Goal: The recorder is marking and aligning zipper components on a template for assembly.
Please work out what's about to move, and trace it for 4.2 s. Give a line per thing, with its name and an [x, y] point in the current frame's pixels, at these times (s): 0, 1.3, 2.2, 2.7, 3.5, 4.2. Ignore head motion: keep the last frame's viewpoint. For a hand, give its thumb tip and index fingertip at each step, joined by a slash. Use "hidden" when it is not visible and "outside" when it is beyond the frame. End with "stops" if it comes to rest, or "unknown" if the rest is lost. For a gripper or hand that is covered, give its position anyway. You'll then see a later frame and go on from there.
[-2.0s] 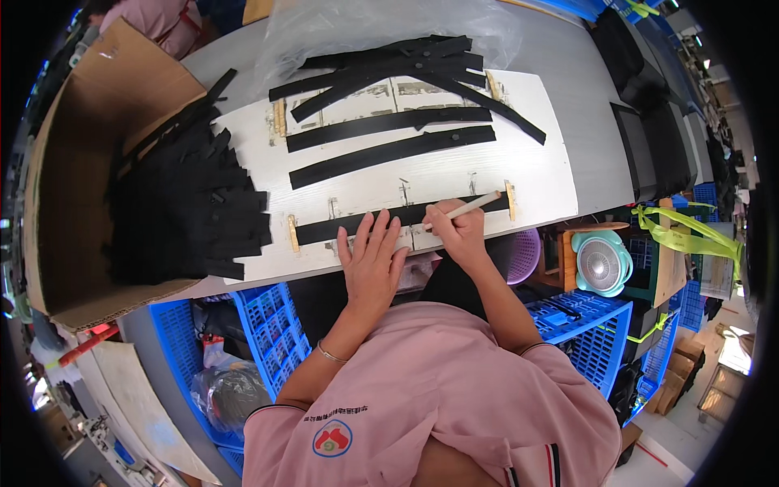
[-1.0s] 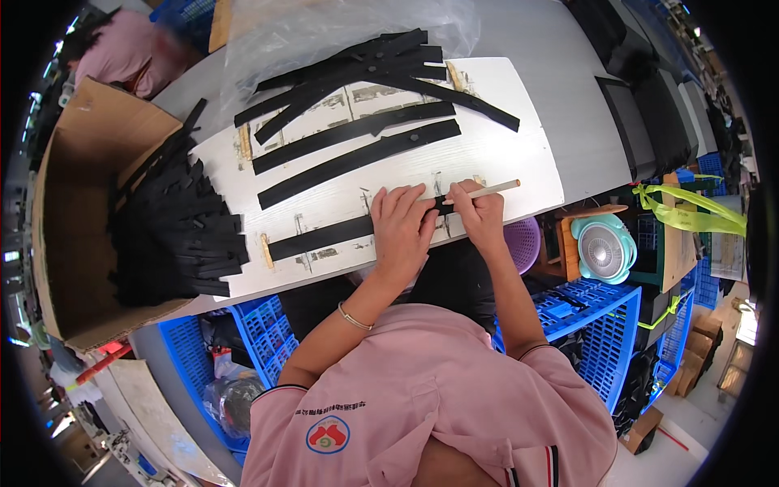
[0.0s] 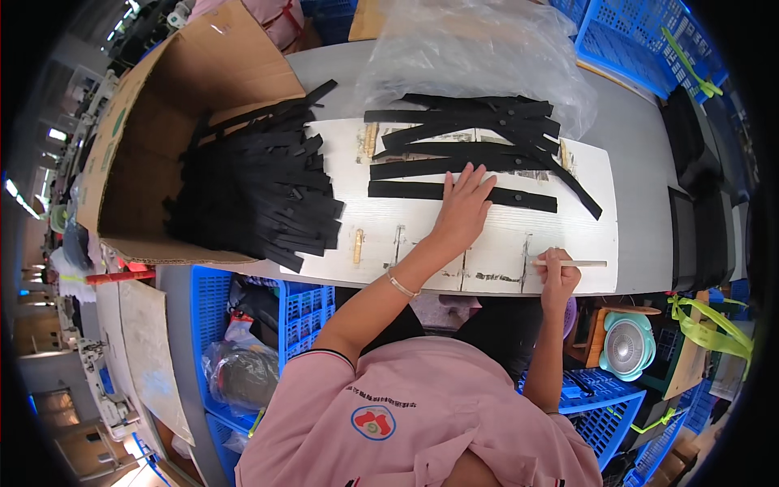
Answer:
white marking pencil: [570, 263] [568, 264] [533, 300] [546, 302] [447, 247] [444, 252]
black zipper: hidden [287, 226] [452, 256] stops
left hand: [481, 206]/[490, 183] [344, 245]/[348, 237] [469, 271]/[479, 250] [400, 276]/[392, 248] [407, 277]/[397, 248] [409, 276]/[399, 249]
right hand: [550, 250]/[539, 260] [548, 244]/[538, 242] [524, 283]/[534, 267] [540, 281]/[545, 266] [417, 243]/[413, 241] [414, 252]/[414, 256]

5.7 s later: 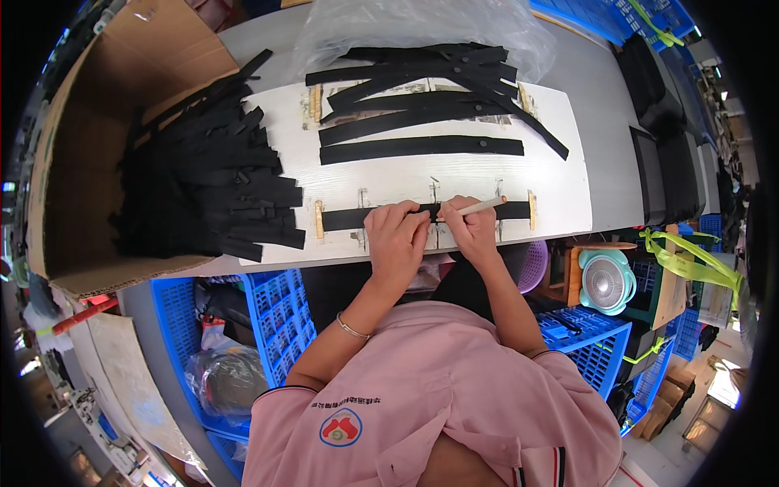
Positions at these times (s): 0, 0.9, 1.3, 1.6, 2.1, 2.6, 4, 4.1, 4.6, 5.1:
white marking pencil: [472, 208] [534, 206] [525, 207] [526, 209] [543, 215] [545, 213] [528, 220] [511, 245] [524, 250] [528, 246]
black zipper: [426, 213] [427, 215] [427, 214] [427, 213] [427, 212] [425, 159] stops
black zipper: hidden hidden hidden hidden hidden hidden [361, 194] [392, 202] [424, 209] [424, 210]
left hand: [425, 224]/[424, 217] [472, 220]/[474, 211] [485, 218]/[487, 209] [485, 217]/[486, 208] [464, 236]/[467, 210] [414, 191]/[417, 164] [419, 217]/[431, 203] [437, 229]/[453, 205] [427, 246]/[422, 212] [365, 242]/[351, 214]
right hand: [444, 205]/[443, 214] [512, 197]/[502, 201] [504, 197]/[498, 202] [506, 202]/[500, 212] [519, 204]/[509, 215] [520, 200]/[509, 208] [505, 202]/[502, 196] [488, 216]/[493, 202] [525, 225]/[524, 207] [525, 216]/[528, 200]

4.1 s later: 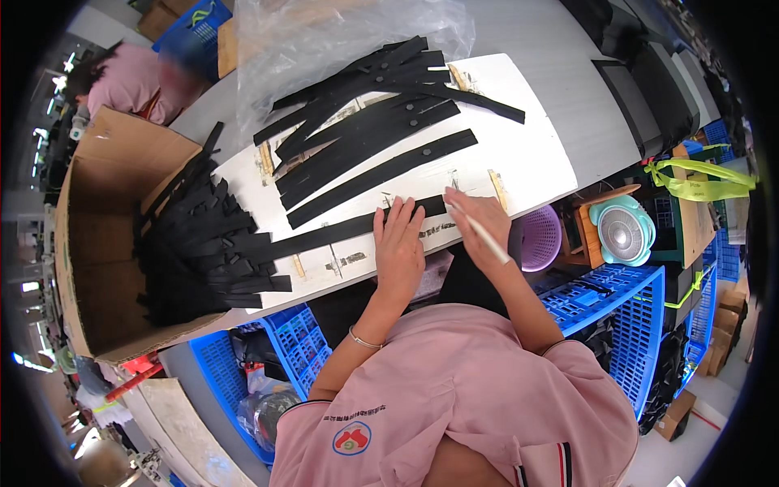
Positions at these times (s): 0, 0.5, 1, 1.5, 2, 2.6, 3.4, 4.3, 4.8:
white marking pencil: [482, 233] [508, 230] [506, 227] [377, 220] [374, 225] [380, 228] [434, 201] [507, 176] [491, 182]
black zipper: [355, 226] [393, 222] [391, 224] [392, 222] [388, 223] [391, 224] stops
left hand: [411, 237]/[418, 210] [406, 255]/[390, 226] [349, 267]/[327, 247] [355, 264]/[332, 244] [356, 264]/[333, 244] [353, 265]/[332, 245] [402, 249]/[387, 228] [393, 248]/[385, 231] [453, 209]/[449, 201]
right hand: [451, 211]/[450, 196] [502, 205]/[494, 186] [495, 197]/[491, 179] [347, 230]/[344, 230] [346, 231]/[344, 229] [351, 244]/[354, 249] [406, 202]/[403, 206] [477, 175]/[469, 185] [465, 180]/[461, 186]

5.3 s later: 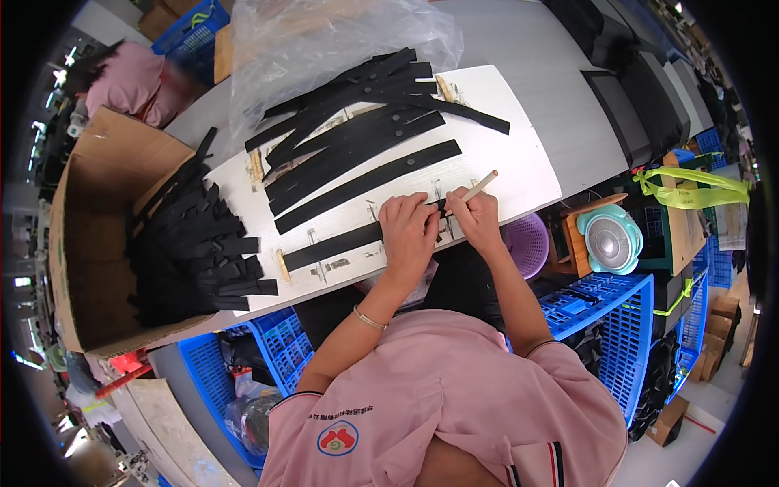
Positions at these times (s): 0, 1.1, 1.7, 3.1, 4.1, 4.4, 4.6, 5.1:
white marking pencil: [472, 192] [485, 189] [487, 188] [470, 236] [449, 242] [359, 227] stops
black zipper: [381, 229] [355, 172] stops
left hand: [436, 217]/[433, 211] [352, 216]/[346, 194] [278, 249]/[253, 245] [395, 257]/[370, 224] [341, 270]/[311, 247] unknown
right hand: [450, 195]/[449, 204] [458, 187]/[452, 199] [459, 185]/[454, 199] [461, 223]/[461, 201] [425, 217]/[419, 192] [328, 236]/[323, 235] [329, 236]/[328, 236] [329, 237]/[331, 242]

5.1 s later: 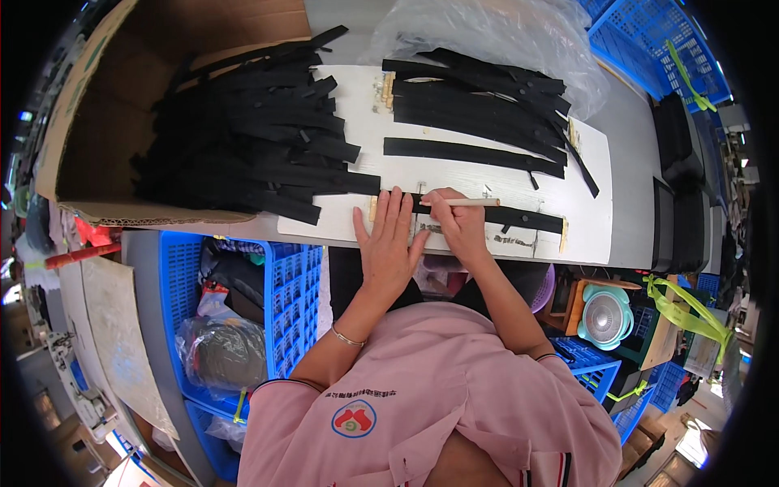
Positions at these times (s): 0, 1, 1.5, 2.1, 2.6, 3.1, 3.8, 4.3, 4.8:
white marking pencil: [463, 202] [522, 210] [513, 211] [509, 211] [570, 222] [559, 220] [554, 220] [581, 232] [577, 225]
black zipper: [472, 212] [477, 213] [480, 212] [480, 212] [482, 213] [483, 214] [483, 214] [482, 188] [489, 167]
left hand: [423, 234]/[407, 197] [417, 233]/[404, 197] [473, 230]/[475, 211] [469, 221]/[473, 212] [465, 222]/[469, 215] [519, 225]/[523, 218] [519, 224]/[522, 218] [508, 222]/[516, 197] [362, 204]/[380, 169]
right hand: [432, 198]/[426, 202] [500, 199]/[490, 204] [492, 200]/[485, 206] [487, 205]/[482, 215] [552, 211]/[539, 215] [542, 209]/[531, 213] [539, 215]/[530, 222] [565, 218]/[551, 222] [561, 211]/[547, 217]

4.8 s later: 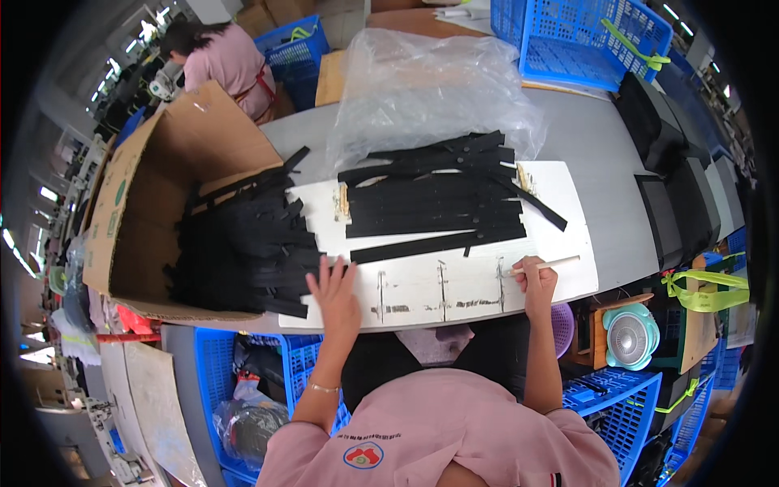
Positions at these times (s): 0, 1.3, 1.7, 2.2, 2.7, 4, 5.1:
white marking pencil: [548, 264] [513, 292] [523, 291] [524, 286] [497, 308] [530, 318] [424, 283]
black zipper: hidden [422, 284] [469, 278] [472, 298] [445, 289] [441, 286] [436, 288]
left hand: [345, 297]/[352, 266] [482, 281]/[488, 264] [488, 277]/[482, 268] [485, 297]/[477, 295] [462, 290]/[457, 279] [397, 318]/[378, 288] [397, 319]/[379, 291]
right hand: [528, 257]/[516, 267] [484, 277]/[495, 275] [497, 271]/[499, 272] [506, 267]/[506, 267] [491, 293]/[497, 281] [529, 292]/[529, 286] [396, 282]/[394, 283]

